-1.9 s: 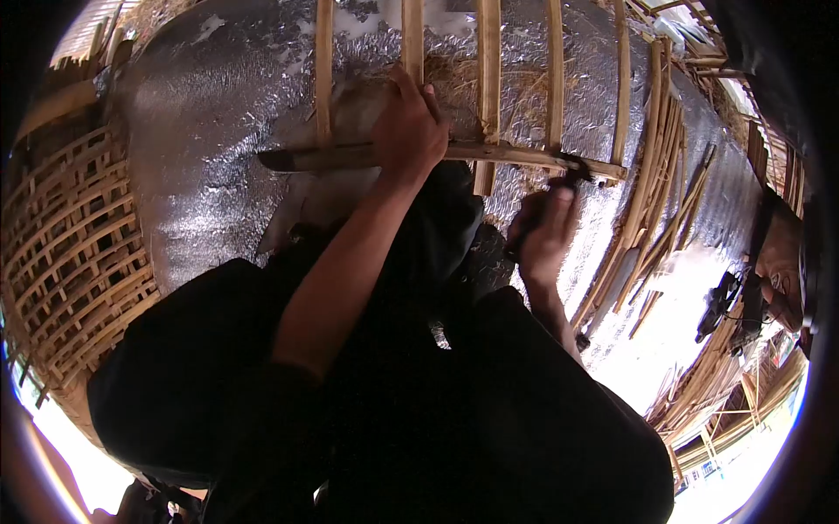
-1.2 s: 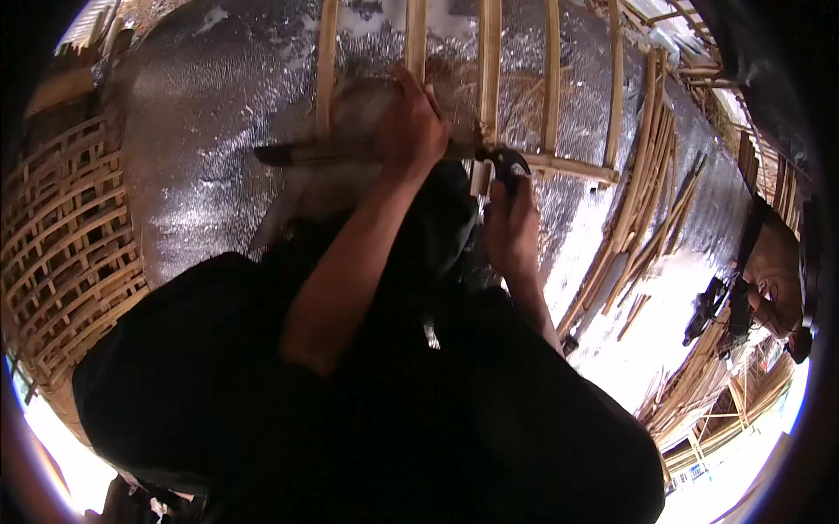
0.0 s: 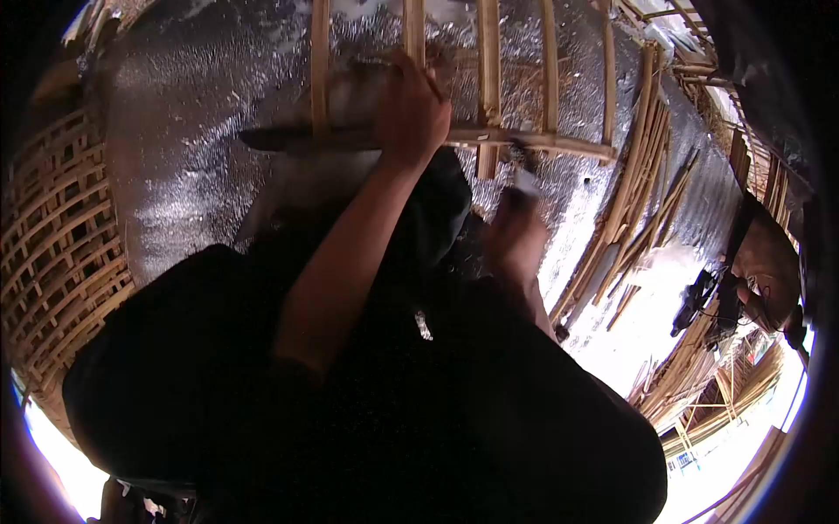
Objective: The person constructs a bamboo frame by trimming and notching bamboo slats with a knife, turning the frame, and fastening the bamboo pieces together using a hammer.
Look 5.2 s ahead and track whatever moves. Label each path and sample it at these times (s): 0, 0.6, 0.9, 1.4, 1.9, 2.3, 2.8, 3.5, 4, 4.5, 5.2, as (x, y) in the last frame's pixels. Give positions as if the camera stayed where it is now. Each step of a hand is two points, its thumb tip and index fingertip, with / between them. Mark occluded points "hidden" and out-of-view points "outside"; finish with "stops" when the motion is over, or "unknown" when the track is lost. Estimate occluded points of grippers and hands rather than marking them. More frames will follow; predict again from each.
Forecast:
bamboo slat frame: (488, 63) (459, 56) (415, 45) (410, 52) (406, 52) (407, 50) (408, 47) (403, 55) (401, 51) (406, 49) (408, 45)
black claw hammer: (520, 187) (577, 197) (544, 185) (516, 172) (497, 153) (486, 155) (485, 152) (492, 197) (495, 199) (525, 225) (495, 187)
left hand: (431, 80)/(395, 60) (399, 88)/(370, 72) (357, 79)/(329, 68) (357, 72)/(339, 42) (466, 159)/(465, 140) (465, 162)/(462, 144) (466, 159)/(463, 141) (455, 183)/(460, 133) (448, 179)/(451, 135) (468, 160)/(457, 136) (454, 146)/(459, 130)
right hand: (494, 187)/(508, 179) (576, 200)/(561, 204) (528, 196)/(539, 197) (495, 182)/(522, 161) (491, 164)/(504, 152) (492, 166)/(500, 146) (486, 164)/(500, 144) (498, 202)/(514, 187) (518, 197)/(524, 183) (524, 237)/(534, 212) (495, 204)/(508, 184)

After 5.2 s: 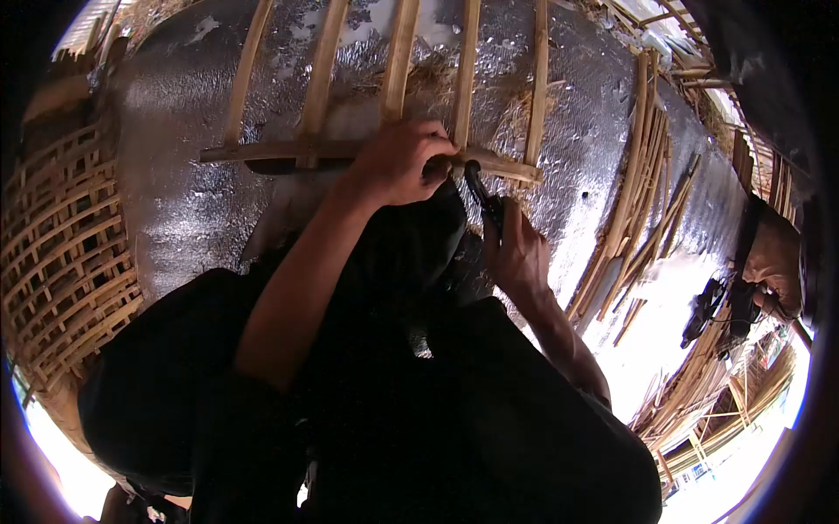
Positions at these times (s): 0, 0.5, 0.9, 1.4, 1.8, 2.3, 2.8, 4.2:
bamboo slat frame: (399, 68) (387, 75) (385, 78) (384, 65) (387, 56) (367, 62) (322, 69) (318, 77)
black claw hammer: (489, 206) (522, 205) (482, 185) (497, 176) (493, 176) (554, 184) (516, 196) (541, 209)
left hand: (447, 166)/(451, 150) (451, 162)/(455, 144) (449, 159)/(458, 139) (450, 159)/(457, 138) (463, 168)/(447, 153) (448, 102)/(419, 102) (403, 94)/(379, 100) (401, 89)/(375, 79)
right hand: (489, 222)/(502, 201) (504, 224)/(524, 212) (475, 208)/(489, 197) (484, 186)/(502, 179) (487, 195)/(502, 184) (525, 189)/(531, 196) (510, 206)/(512, 200) (545, 215)/(508, 208)

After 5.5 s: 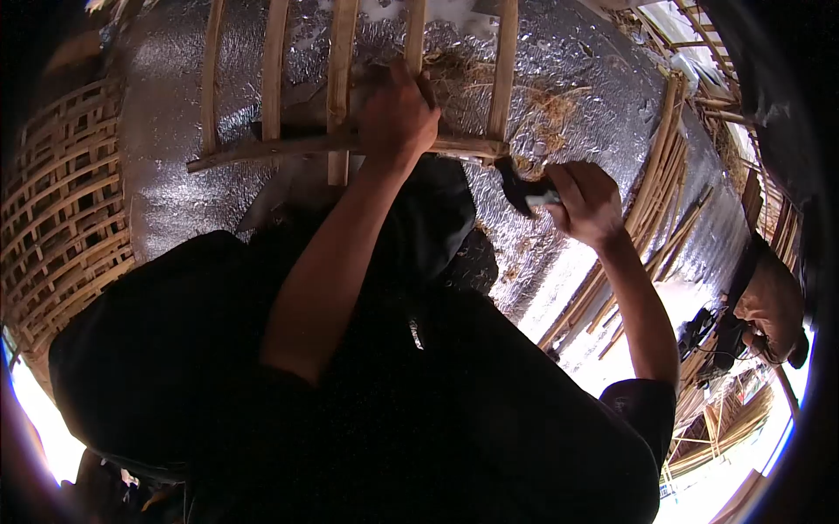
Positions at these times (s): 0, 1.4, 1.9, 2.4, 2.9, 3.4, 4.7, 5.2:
bamboo slat frame: (340, 65) (341, 67) (342, 59) (339, 65) (339, 62) (342, 51) outside (397, 11)
black claw hammer: (535, 193) (566, 216) (505, 191) (539, 207) (557, 200) (534, 186) (544, 211) (544, 216)
left hand: (425, 76)/(402, 69) (429, 76)/(405, 79) (428, 78)/(405, 75) (425, 74)/(401, 72) (425, 83)/(402, 78) (431, 83)/(402, 72) outside/(318, 22) (338, 53)/(291, 60)
right hand: (542, 186)/(547, 172) (534, 217)/(529, 217) (511, 210)/(523, 192) (505, 211)/(518, 205) (508, 201)/(529, 191) (515, 204)/(530, 194) (535, 223)/(556, 222) (536, 222)/(556, 221)

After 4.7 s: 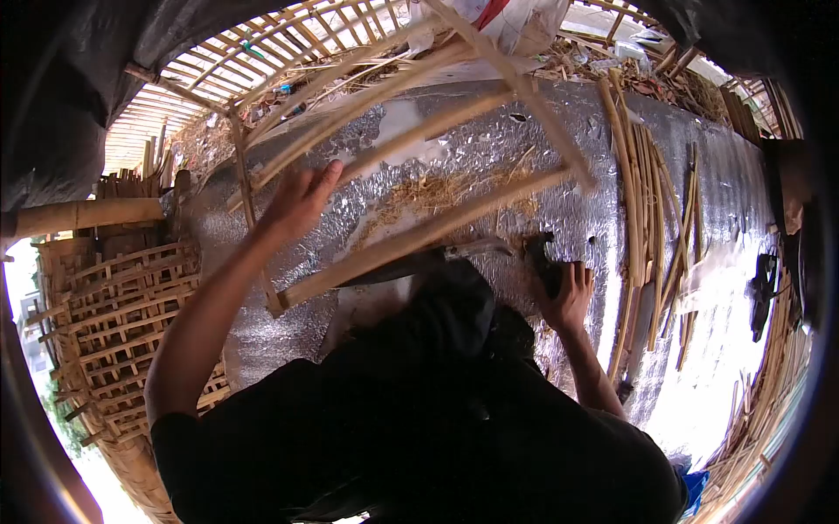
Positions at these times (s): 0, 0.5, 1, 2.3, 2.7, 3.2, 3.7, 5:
bamboo slat frame: (361, 111) (377, 165) (372, 169) (388, 156) (388, 157) (393, 169) (391, 167) (386, 163)
black claw hammer: (545, 265) (547, 269) (547, 267) hidden (541, 260) (549, 260) (531, 267) (481, 278)
left hand: (342, 170)/(327, 197) (351, 210)/(323, 222) (434, 180)/(417, 208) (369, 211)/(336, 211) (432, 203)/(419, 204) (431, 227)/(421, 235) (451, 211)/(435, 228) (448, 209)/(437, 219)
right hand: (542, 278)/(559, 268) (542, 277)/(558, 268) (540, 277)/(556, 268) (510, 260)/(524, 232) (534, 275)/(552, 257) (548, 268)/(550, 256) (519, 281)/(530, 258) (488, 282)/(486, 255)

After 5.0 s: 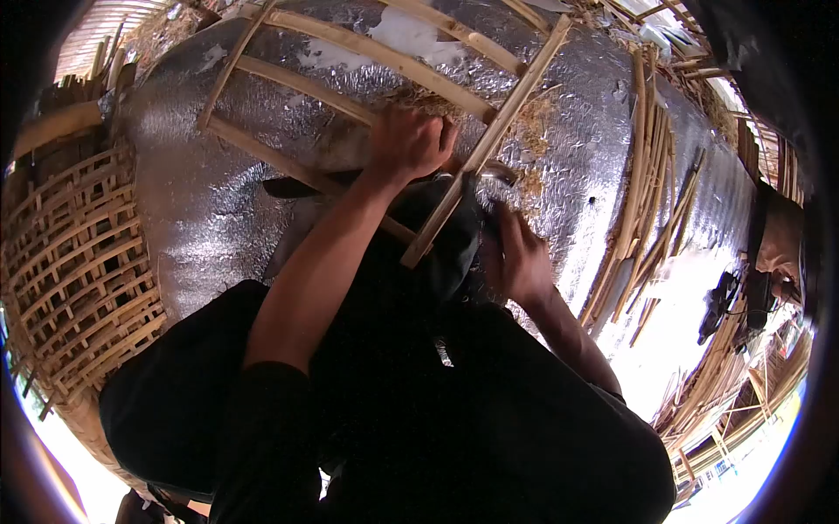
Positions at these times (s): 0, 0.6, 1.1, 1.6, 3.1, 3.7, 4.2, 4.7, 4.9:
bamboo slat frame: (384, 55) (387, 59) (382, 56) (384, 60) (381, 57) (348, 37) (343, 61) stops
black claw hammer: (482, 216) (546, 218) (530, 194) (549, 216) (535, 227) (519, 213) (488, 244) (484, 247) (490, 223)
left hand: (452, 125)/(432, 133) (451, 123)/(428, 133) (449, 125)/(428, 137) (450, 125)/(429, 137) (434, 125)/(408, 126) (440, 70)/(416, 73) (442, 84)/(419, 96) stops
right hand: (489, 223)/(494, 191) (536, 232)/(548, 208) (529, 213)/(536, 183) (522, 236)/(541, 207) (530, 229)/(527, 234) (512, 231)/(529, 204) (495, 256)/(500, 232) (496, 253)/(499, 234) (500, 237)/(504, 214)

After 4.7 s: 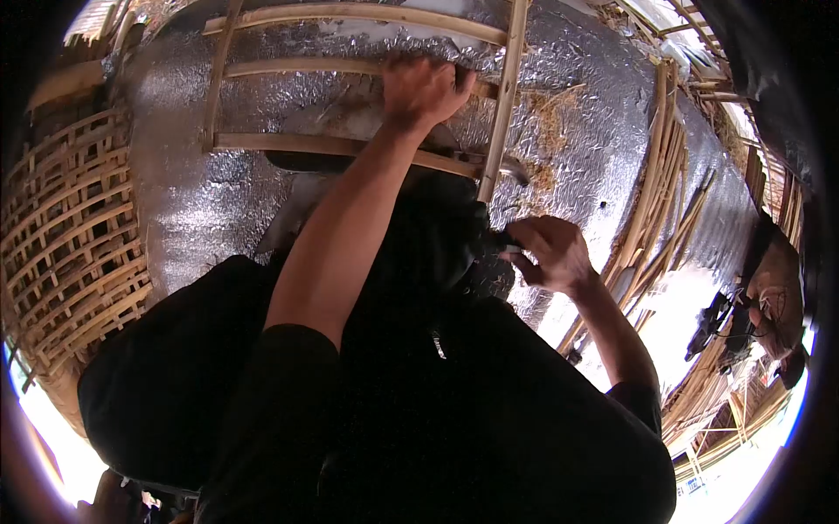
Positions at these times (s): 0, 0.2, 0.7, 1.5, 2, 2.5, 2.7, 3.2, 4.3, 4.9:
black claw hammer: (496, 240) (504, 215) (502, 226) (483, 237) (492, 202) (491, 213) (497, 200) (527, 208) (555, 186) (518, 174)
left hand: (467, 73)/(441, 79) (465, 72)/(440, 77) (467, 71)/(440, 76) (452, 147)/(434, 157) (453, 140)/(433, 153) (451, 134)/(433, 146) (454, 147)/(435, 158) (459, 125)/(443, 138) (457, 131)/(438, 144) (461, 140)/(443, 143)
right hand: (506, 247)/(512, 227) (512, 231)/(519, 208) (507, 241)/(509, 219) (507, 258)/(503, 242) (506, 221)/(509, 197) (495, 229)/(495, 195) (505, 217)/(506, 188) (524, 226)/(534, 193) (523, 208)/(532, 199) (525, 188)/(524, 182)

